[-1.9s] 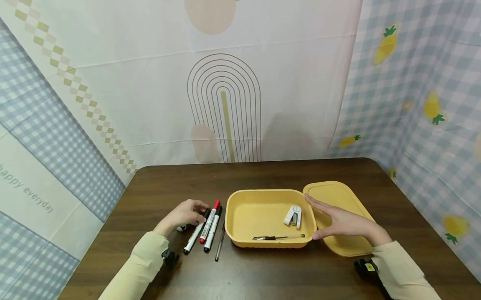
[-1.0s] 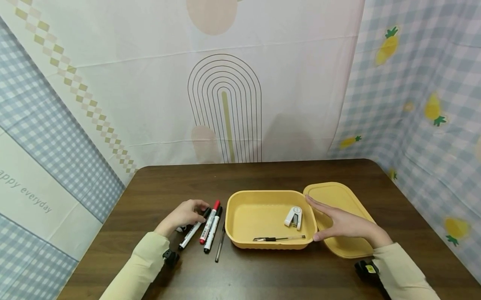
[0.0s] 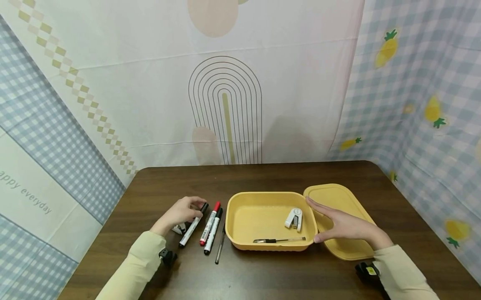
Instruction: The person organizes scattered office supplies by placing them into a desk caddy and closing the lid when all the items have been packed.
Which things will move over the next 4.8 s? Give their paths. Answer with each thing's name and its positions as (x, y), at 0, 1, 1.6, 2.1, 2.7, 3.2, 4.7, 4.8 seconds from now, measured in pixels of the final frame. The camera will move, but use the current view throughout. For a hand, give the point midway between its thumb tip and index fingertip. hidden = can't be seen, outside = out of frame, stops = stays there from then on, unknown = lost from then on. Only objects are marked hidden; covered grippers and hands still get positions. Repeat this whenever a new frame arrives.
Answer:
white marker with black cap: (194, 225) (187, 202) (181, 191) (190, 182) (206, 173) (226, 169) (263, 195) (264, 196)
left hand: (206, 208) (198, 184) (192, 173) (200, 164) (218, 156) (239, 152) (281, 184) (281, 186)

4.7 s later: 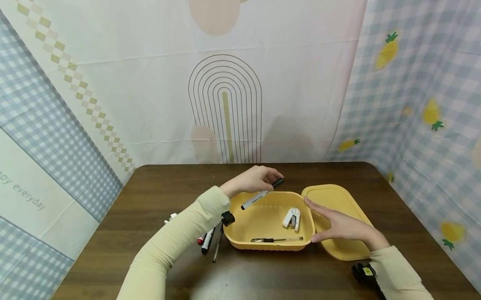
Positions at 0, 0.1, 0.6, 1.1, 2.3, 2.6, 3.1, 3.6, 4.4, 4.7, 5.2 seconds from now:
white marker with black cap: (262, 194) (262, 196) (263, 203) (265, 207) (264, 214) (264, 214) (264, 214) (271, 225) stops
left hand: (280, 183) (280, 186) (281, 195) (283, 200) (282, 206) (282, 206) (282, 206) (280, 202) (274, 190) (266, 185) (248, 180)

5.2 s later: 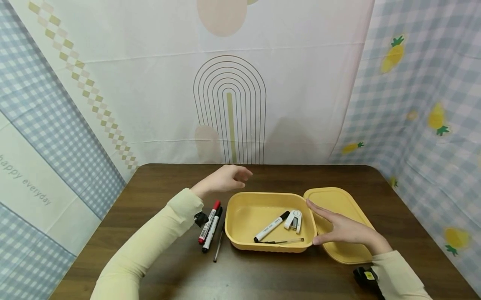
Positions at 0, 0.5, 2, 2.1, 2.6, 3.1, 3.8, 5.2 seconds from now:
white marker with red cap: (210, 223) (210, 223) (209, 223) (209, 222) (208, 222) (207, 223) (207, 222) (196, 200)
left hand: (250, 180) (232, 184) (219, 212) (219, 212) (219, 214) (219, 215) (219, 215) (208, 191)

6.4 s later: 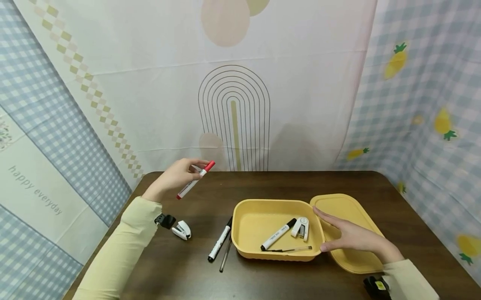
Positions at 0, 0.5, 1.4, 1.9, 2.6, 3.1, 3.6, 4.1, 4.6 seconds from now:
white marker with red cap: (195, 180) (217, 167) (254, 160) (269, 181) (274, 205) (270, 214) stops
left hand: (207, 169) (229, 158) (268, 152) (282, 176) (288, 202) (285, 211) stops

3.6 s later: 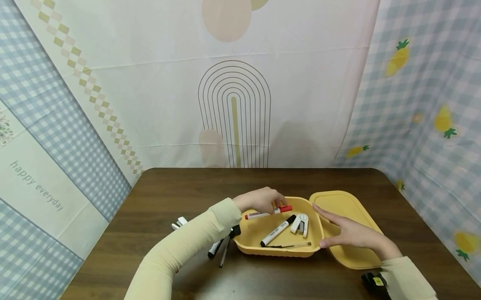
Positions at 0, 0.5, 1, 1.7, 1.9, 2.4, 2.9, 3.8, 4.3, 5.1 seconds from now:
left hand: (282, 209) (284, 209) (283, 209) (283, 206) (282, 206) (282, 201) (277, 191) (240, 179) (230, 193) (227, 219)

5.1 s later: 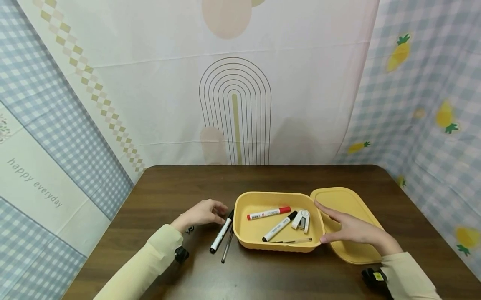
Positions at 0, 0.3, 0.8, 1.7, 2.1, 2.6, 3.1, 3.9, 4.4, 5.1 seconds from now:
white marker with black cap: (223, 231) (223, 231) (225, 230) (215, 223) (214, 222) (210, 211) (204, 193) (219, 181) (236, 172) (265, 161)
left hand: (228, 216) (230, 218) (233, 220) (225, 218) (224, 216) (220, 204) (214, 186) (229, 174) (246, 165) (276, 155)

